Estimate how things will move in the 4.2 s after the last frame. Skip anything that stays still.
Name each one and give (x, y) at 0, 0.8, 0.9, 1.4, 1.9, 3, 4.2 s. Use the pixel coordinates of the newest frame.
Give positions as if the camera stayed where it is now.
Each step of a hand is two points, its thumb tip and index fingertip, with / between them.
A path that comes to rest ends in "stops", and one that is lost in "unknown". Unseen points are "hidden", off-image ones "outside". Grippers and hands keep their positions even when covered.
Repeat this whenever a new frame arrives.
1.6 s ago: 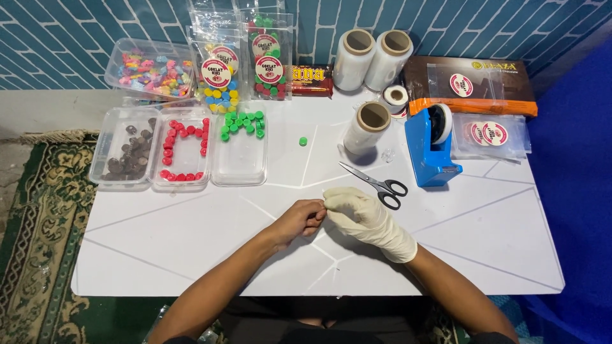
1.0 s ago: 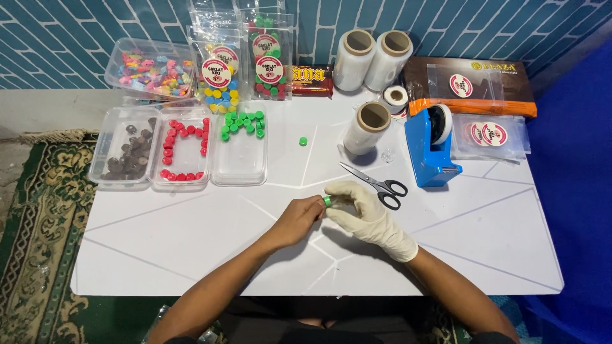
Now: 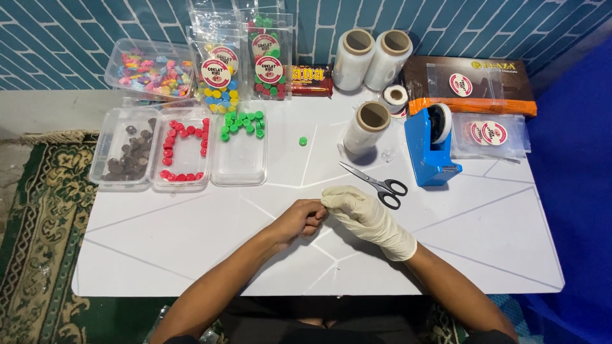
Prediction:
right hand: (333, 208)/(326, 198) (335, 199)/(324, 198) (332, 199)/(327, 207) (335, 193)/(327, 198) (327, 218)/(323, 207) (327, 215)/(323, 205) (330, 206)/(331, 207)

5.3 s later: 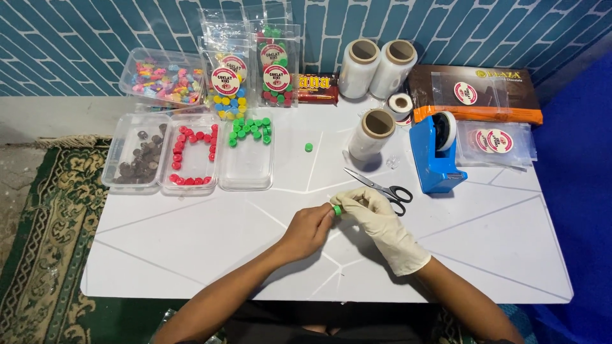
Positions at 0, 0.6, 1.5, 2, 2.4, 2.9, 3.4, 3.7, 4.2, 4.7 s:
green round candy in clear wrap: (337, 210) (330, 211) (335, 212) (334, 212) (334, 212) (334, 212) (332, 209) (331, 207) (328, 201) (320, 192)
left hand: (329, 212)/(327, 225) (329, 211)/(324, 220) (329, 211)/(325, 226) (330, 214)/(320, 219) (329, 212)/(327, 224) (327, 211)/(323, 226) (328, 215)/(318, 218) (326, 210)/(323, 225) (321, 204)/(319, 218) (312, 193)/(310, 210)
right hand: (339, 195)/(338, 195) (335, 218)/(333, 208) (339, 204)/(340, 199) (337, 217)/(330, 213) (336, 205)/(330, 208) (335, 210)/(334, 204) (338, 217)/(330, 208) (334, 207)/(336, 196) (341, 212)/(339, 194) (393, 208)/(388, 177)

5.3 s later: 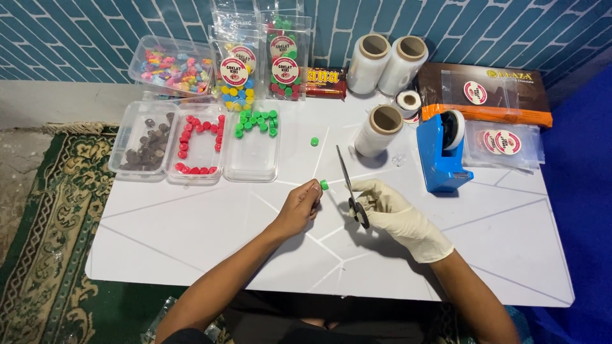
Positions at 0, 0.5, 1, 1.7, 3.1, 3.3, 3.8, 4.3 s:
green round candy in clear wrap: (323, 184) (323, 183) (313, 175) (325, 178) (320, 181) (324, 180) (321, 183) (322, 188)
black-handled scissors: (352, 198) (354, 199) (340, 214) (336, 206) (334, 205) (335, 206) (332, 208) (347, 195)
left hand: (318, 186)/(317, 201) (316, 185)/(317, 203) (307, 180)/(312, 194) (316, 183)/(320, 197) (313, 187)/(311, 209) (315, 183)/(318, 203) (314, 183)/(330, 190) (321, 186)/(316, 197)
right hand: (355, 217)/(353, 188) (344, 225)/(344, 200) (335, 234)/(339, 215) (333, 216)/(333, 211) (330, 226)/(335, 198) (330, 221)/(334, 201) (332, 223)/(334, 216) (341, 206)/(345, 196)

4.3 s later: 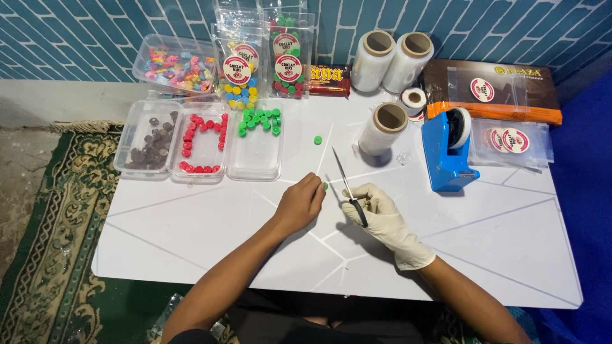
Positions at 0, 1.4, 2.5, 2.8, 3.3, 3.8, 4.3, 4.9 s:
black-handled scissors: (350, 194) (373, 185) stops
small piece of clear tape: hidden hidden hidden hidden (468, 176) hidden hidden (339, 180)
left hand: (323, 185)/(319, 196) (342, 205)/(343, 202) (328, 190)/(325, 182) (329, 190)/(324, 183) (330, 192)/(326, 184) (333, 193)/(331, 184) (331, 189)/(330, 181) (330, 191)/(331, 178)
right hand: (343, 205)/(347, 195) (350, 203)/(349, 192) (468, 159)/(469, 166) (470, 157)/(470, 164) (472, 182)/(470, 190) (453, 187)/(454, 191) (370, 190)/(366, 193) (359, 179)/(348, 183)

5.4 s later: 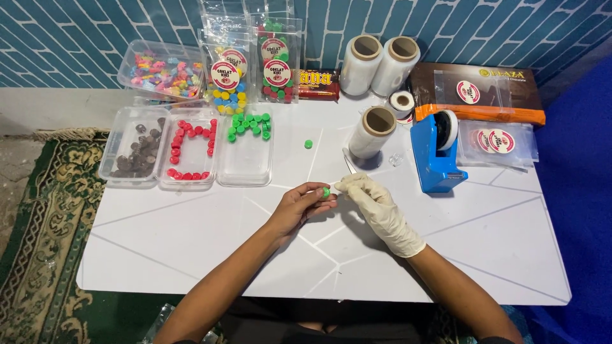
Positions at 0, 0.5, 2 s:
left hand: (324, 190)/(330, 187) (325, 195)/(330, 185) (329, 202)/(335, 195)

